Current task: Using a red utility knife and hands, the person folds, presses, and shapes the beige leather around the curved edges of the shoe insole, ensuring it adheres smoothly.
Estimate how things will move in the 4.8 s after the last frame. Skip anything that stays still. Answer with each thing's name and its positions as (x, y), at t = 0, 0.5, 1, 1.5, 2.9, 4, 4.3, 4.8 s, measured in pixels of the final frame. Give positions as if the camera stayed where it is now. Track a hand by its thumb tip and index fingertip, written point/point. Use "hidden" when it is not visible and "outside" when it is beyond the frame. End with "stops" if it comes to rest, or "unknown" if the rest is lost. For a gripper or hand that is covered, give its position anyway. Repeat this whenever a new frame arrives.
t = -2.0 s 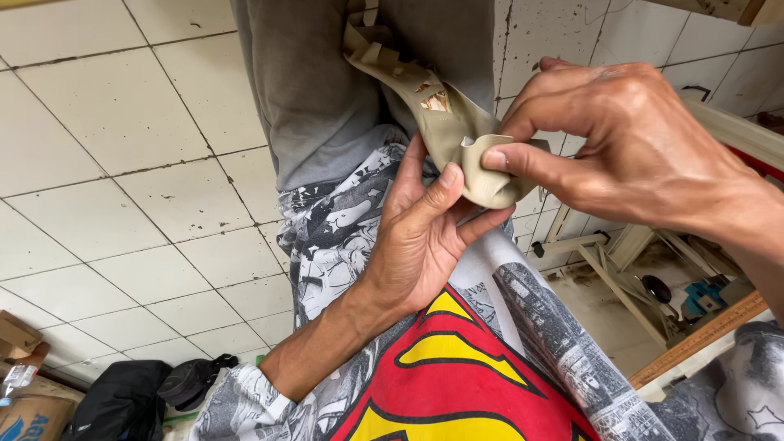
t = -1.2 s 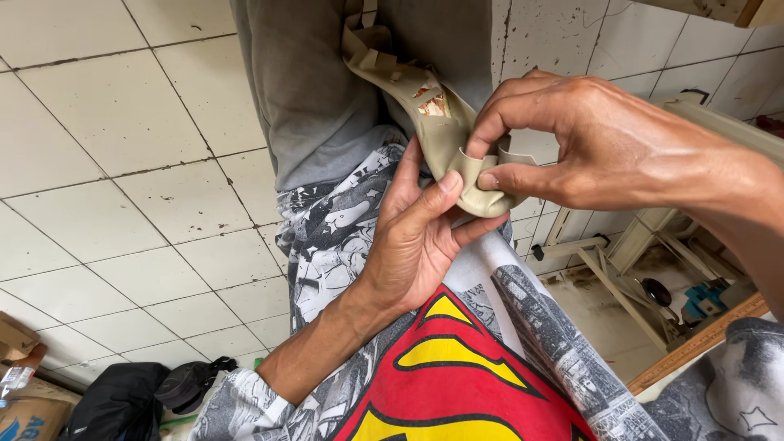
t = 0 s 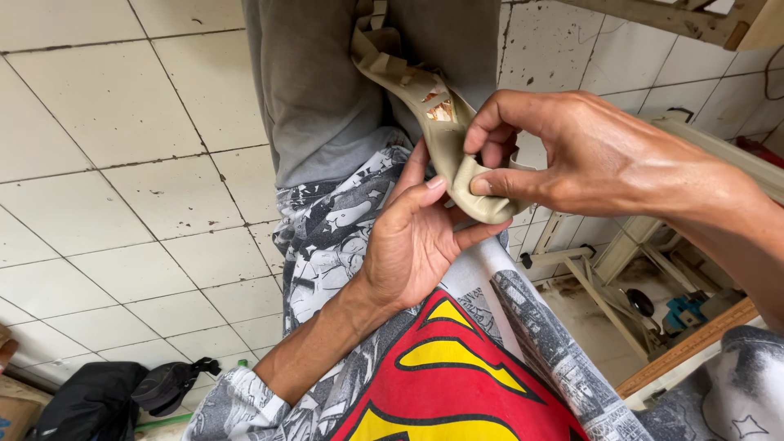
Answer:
shoe insole wrapped in beige leather: (439, 120) (405, 105) (305, 137) (117, 259) hidden (216, 23) outside (298, 91)
left hand: (449, 188)/(456, 136) (449, 223)/(416, 138) (362, 241)/(347, 152) (338, 329)/(269, 224) (297, 243)/(250, 65) (257, 220)/(325, 73) (272, 176)/(366, 24) (291, 263)/(362, 196)
right hand: (484, 190)/(476, 165) (491, 235)/(488, 172) (446, 237)/(432, 199) (431, 260)/(416, 258) (318, 59)/(358, 13) (384, 84)/(381, 78) (472, 139)/(450, 10) outside

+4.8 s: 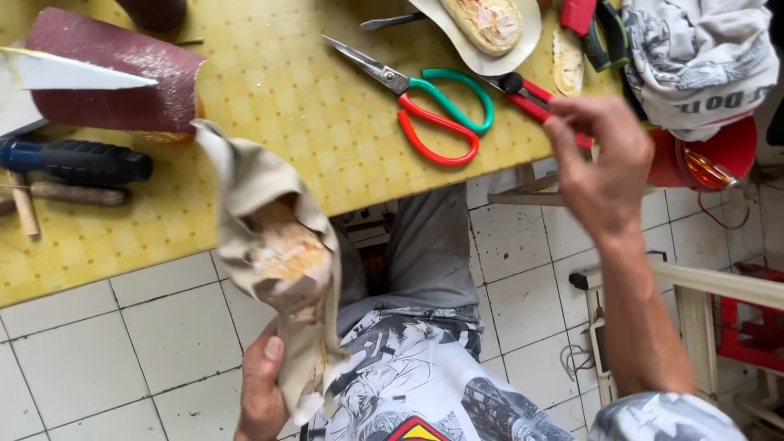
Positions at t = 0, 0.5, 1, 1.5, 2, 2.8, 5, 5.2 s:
shoe insole wrapped in beige leather: (288, 269) (368, 332) (344, 300) (312, 317) (294, 345) (316, 312) (300, 297) (300, 297)
red utility knife with black end: (537, 103) (534, 97) (551, 114) (516, 99) stops
red utility knife with long blade: (578, 15) (578, 15) (578, 15) (578, 15) outside (436, 189) (344, 227) (338, 222)
black and green pliers: (606, 37) (606, 37) (606, 37) (606, 37) (606, 37) (606, 37) (628, 110) (557, 150)
left hand: (281, 344)/(324, 318) (336, 353)/(355, 348) (339, 368)/(315, 328) (283, 376)/(252, 340) (237, 312)/(256, 301) (323, 279)/(263, 257) (384, 240)/(371, 222) (384, 244)/(372, 211)
right hand: (551, 124)/(558, 112) (515, 117)/(526, 83) (541, 103)/(536, 86) (547, 63)/(567, 27) outside (477, 183)/(418, 168) (640, 87)/(630, 84) (581, 151)/(553, 135)

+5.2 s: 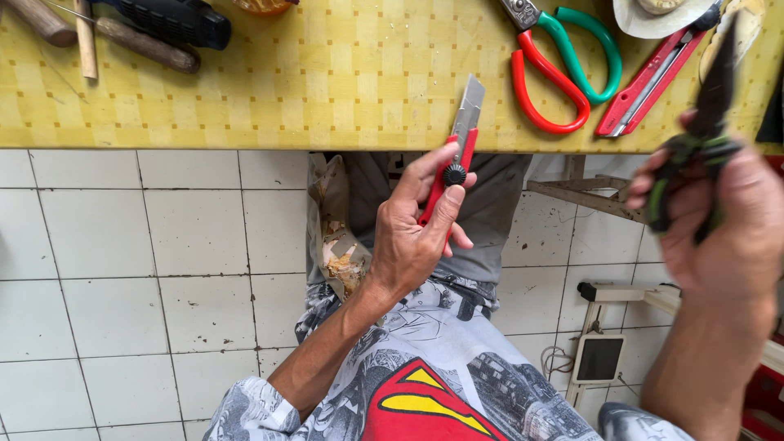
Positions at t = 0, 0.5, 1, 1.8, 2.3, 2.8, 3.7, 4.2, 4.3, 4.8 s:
red utility knife with long blade: (456, 157) (453, 165) (450, 162) (446, 168) (447, 192) (385, 261) (405, 259) (410, 244) (410, 242) (403, 242)
black and green pliers: (701, 147) (551, 188) (518, 185) (504, 194) outside hidden hidden hidden hidden hidden
left hand: (462, 199)/(457, 159) (465, 206)/(461, 172) (457, 207)/(459, 183) (450, 198)/(456, 179) (436, 237)/(455, 198) (397, 291)/(400, 255) (408, 296)/(399, 247) (417, 286)/(406, 239) (416, 286)/(404, 238) (409, 281)/(390, 233)
right hand: (725, 156)/(687, 130) (539, 231)/(542, 182) (515, 227)/(518, 176) (505, 225)/(481, 217) (763, 51)/(770, 70) (498, 242)/(506, 222) (428, 277)/(432, 256) (428, 258)/(438, 240) (425, 257)/(435, 238) (435, 247)/(436, 222)

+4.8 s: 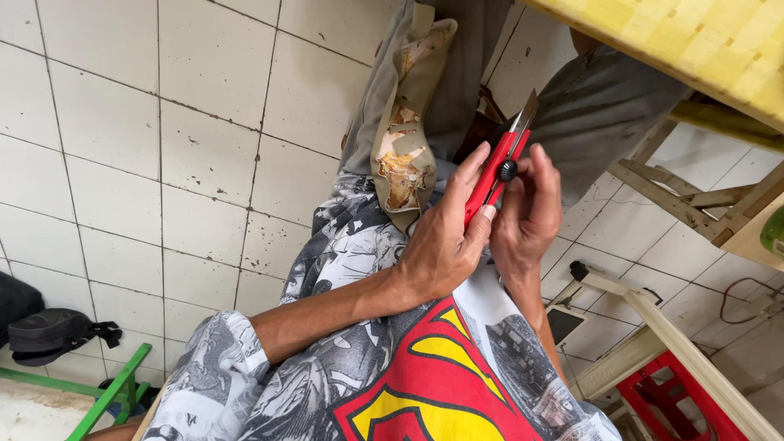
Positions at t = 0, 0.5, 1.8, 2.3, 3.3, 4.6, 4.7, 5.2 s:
shoe insole wrapped in beige leather: (408, 123) (408, 123) (462, 129) (445, 140) (426, 117) (420, 131) stops
red utility knife with long blade: (500, 165) (543, 206) (506, 129) (502, 137) (542, 213) (472, 189) (472, 184) (468, 184)
left hand: (487, 214)/(487, 147) (478, 208)/(484, 172) (429, 134)/(426, 101) (437, 111)/(469, 119) (356, 37)/(392, 42) (408, 117)/(405, 92) stops
right hand: (518, 183)/(539, 153) (524, 190)/(536, 167) (487, 122)/(526, 88) (479, 118)/(509, 97) (487, 229)/(545, 209) (437, 186)/(469, 164) stops

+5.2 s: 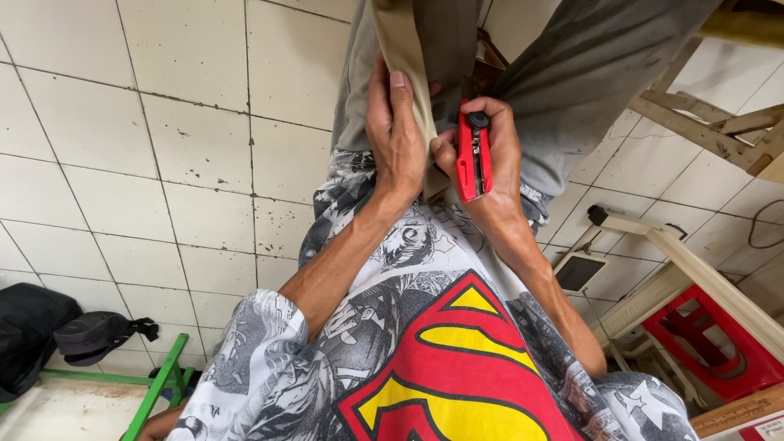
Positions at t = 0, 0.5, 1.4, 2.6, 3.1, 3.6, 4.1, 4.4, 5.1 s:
shoe insole wrapped in beige leather: (414, 92) (405, 117) (430, 198) (480, 125) (481, 98) (460, 158) (454, 163) (454, 161) (472, 162)
red utility knife with long blade: (474, 147) (499, 173) (618, 176) outside stops
left hand: (397, 83)/(394, 53) (375, 93)/(432, 82) (394, 159)/(492, 162) (430, 62)/(523, 22) (465, 16)/(523, 2) outside/(549, 14) outside/(540, 24) outside/(540, 28) (396, 11)/(532, 31)
right hand: (442, 150)/(469, 118) (448, 180)/(500, 134) (560, 190)/(629, 143) outside outside outside outside outside outside

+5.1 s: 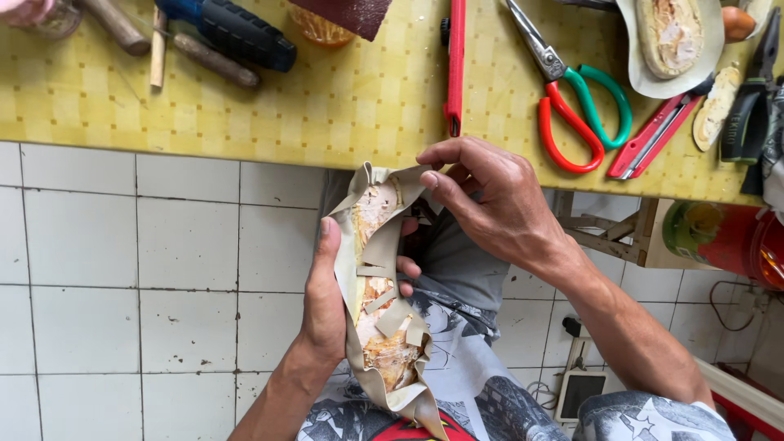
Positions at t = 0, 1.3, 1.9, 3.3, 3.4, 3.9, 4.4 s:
shoe insole wrapped in beige leather: (380, 288) (308, 159) (307, 208) (333, 266) stops
maroon sandpaper sheet: (349, 15) outside outside (416, 28) stops
white tapered glue spreader: hidden outside outside outside outside (380, 25) (412, 90)
left hand: (328, 226)/(402, 219) (176, 109)/(260, 45) (196, 166)/(277, 102) (265, 225)/(346, 198) (265, 225)/(353, 201) stops
right hand: (426, 182)/(424, 170) outside outside outside outside unknown

